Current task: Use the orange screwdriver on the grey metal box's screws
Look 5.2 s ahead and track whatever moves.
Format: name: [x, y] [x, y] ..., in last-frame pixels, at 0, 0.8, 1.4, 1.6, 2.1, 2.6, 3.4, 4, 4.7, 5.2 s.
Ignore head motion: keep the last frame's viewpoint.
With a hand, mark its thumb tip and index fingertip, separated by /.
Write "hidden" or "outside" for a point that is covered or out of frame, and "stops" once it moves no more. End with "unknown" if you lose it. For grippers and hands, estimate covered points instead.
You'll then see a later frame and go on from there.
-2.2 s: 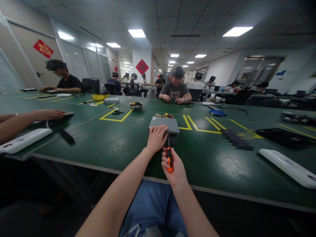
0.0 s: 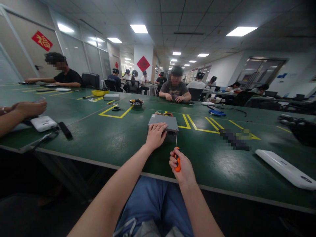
orange and black screwdriver: [177, 158] [176, 158] [179, 157] [176, 155] [177, 155] [179, 154] [178, 148] [182, 154] [183, 157] [175, 155]
left hand: [166, 132]/[168, 126] [165, 132]/[168, 127] [166, 132]/[168, 127] [166, 132]/[168, 127] [166, 132]/[168, 127] [164, 132]/[168, 125] [176, 140]/[180, 139] [168, 132]/[171, 126] stops
right hand: [174, 147]/[177, 152] [175, 148]/[175, 149] [176, 146]/[178, 148] [177, 147]/[175, 147] [177, 148]/[174, 147] [179, 148]/[175, 146] [183, 164]/[176, 159] [179, 164]/[177, 159] [179, 161]/[176, 159] [172, 159]/[171, 158]

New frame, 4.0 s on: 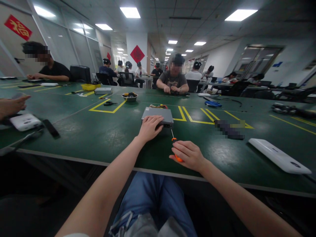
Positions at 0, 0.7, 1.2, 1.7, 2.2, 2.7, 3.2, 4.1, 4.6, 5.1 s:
orange and black screwdriver: [176, 147] [178, 150] [169, 148] [169, 147] [166, 147] [165, 147] stops
right hand: [173, 158]/[171, 153] [174, 155]/[171, 153] [166, 153]/[165, 151] [165, 154]/[164, 148] [161, 164]/[162, 147] [162, 162]/[164, 148] [163, 161]/[162, 149] [163, 161]/[161, 147] [163, 162]/[161, 148] [163, 162]/[159, 149]

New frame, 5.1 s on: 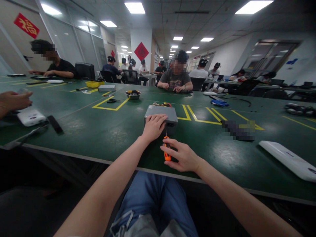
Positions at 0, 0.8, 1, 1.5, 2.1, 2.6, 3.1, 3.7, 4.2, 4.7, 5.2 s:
orange and black screwdriver: [167, 147] [169, 147] [169, 147] [170, 147] [180, 146] [179, 148] [179, 145] [176, 147] [176, 147] [176, 146] [174, 148]
right hand: [166, 162]/[163, 149] [166, 162]/[166, 148] [166, 161]/[164, 148] [166, 161]/[164, 149] [175, 158]/[173, 147] [175, 160]/[172, 149] [178, 161]/[173, 145] [176, 161]/[170, 147] [173, 161]/[170, 148] stops

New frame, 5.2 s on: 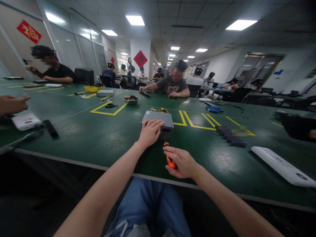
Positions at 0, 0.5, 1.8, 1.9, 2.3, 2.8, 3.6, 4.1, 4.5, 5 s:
orange and black screwdriver: [169, 153] [168, 153] [162, 151] [161, 151] [165, 151] [162, 151] [165, 152] [165, 152] [166, 151] [171, 150]
right hand: [167, 166]/[164, 154] [166, 165]/[164, 156] [159, 165]/[159, 154] [159, 166]/[156, 154] [162, 165]/[161, 153] [161, 167]/[159, 153] [163, 166]/[161, 153] [162, 166]/[162, 154] [161, 165]/[163, 154] [166, 160]/[169, 149]

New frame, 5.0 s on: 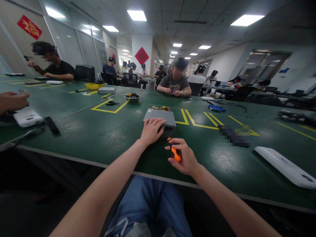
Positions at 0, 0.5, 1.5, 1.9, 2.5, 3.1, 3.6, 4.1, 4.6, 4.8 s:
orange and black screwdriver: [173, 149] [182, 153] [181, 152] [182, 152] [179, 152] [176, 153] [178, 152] [176, 152] [174, 152] [177, 153]
right hand: [169, 159]/[171, 148] [178, 164]/[175, 155] [179, 162]/[176, 153] [180, 161]/[176, 153] [177, 166]/[173, 152] [173, 167]/[171, 152] [178, 165]/[174, 150] [176, 167]/[172, 153] [174, 167]/[169, 155] [175, 165]/[174, 155]

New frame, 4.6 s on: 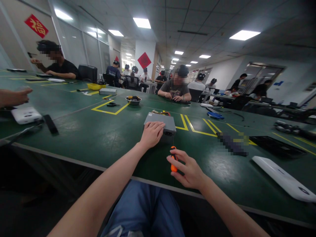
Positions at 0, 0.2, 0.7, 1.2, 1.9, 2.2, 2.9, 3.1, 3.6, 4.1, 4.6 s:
orange and black screwdriver: [173, 158] [177, 158] [177, 158] [181, 156] [173, 156] [172, 155] [165, 156] [169, 156] stops
left hand: [162, 129]/[167, 125] [163, 129]/[166, 126] [163, 129]/[166, 126] [162, 130]/[166, 126] [162, 132]/[166, 126] [162, 132]/[166, 126] [161, 129]/[166, 124] [158, 130]/[166, 125] [162, 125]/[165, 117] [152, 122]/[147, 112] [153, 122]/[153, 116]
right hand: [173, 173]/[169, 160] [174, 171]/[173, 161] [175, 169]/[176, 160] [178, 168]/[178, 157] [173, 168]/[170, 157] [171, 169]/[168, 156] [164, 172]/[160, 160] [166, 170]/[166, 159] [164, 171]/[164, 162] stops

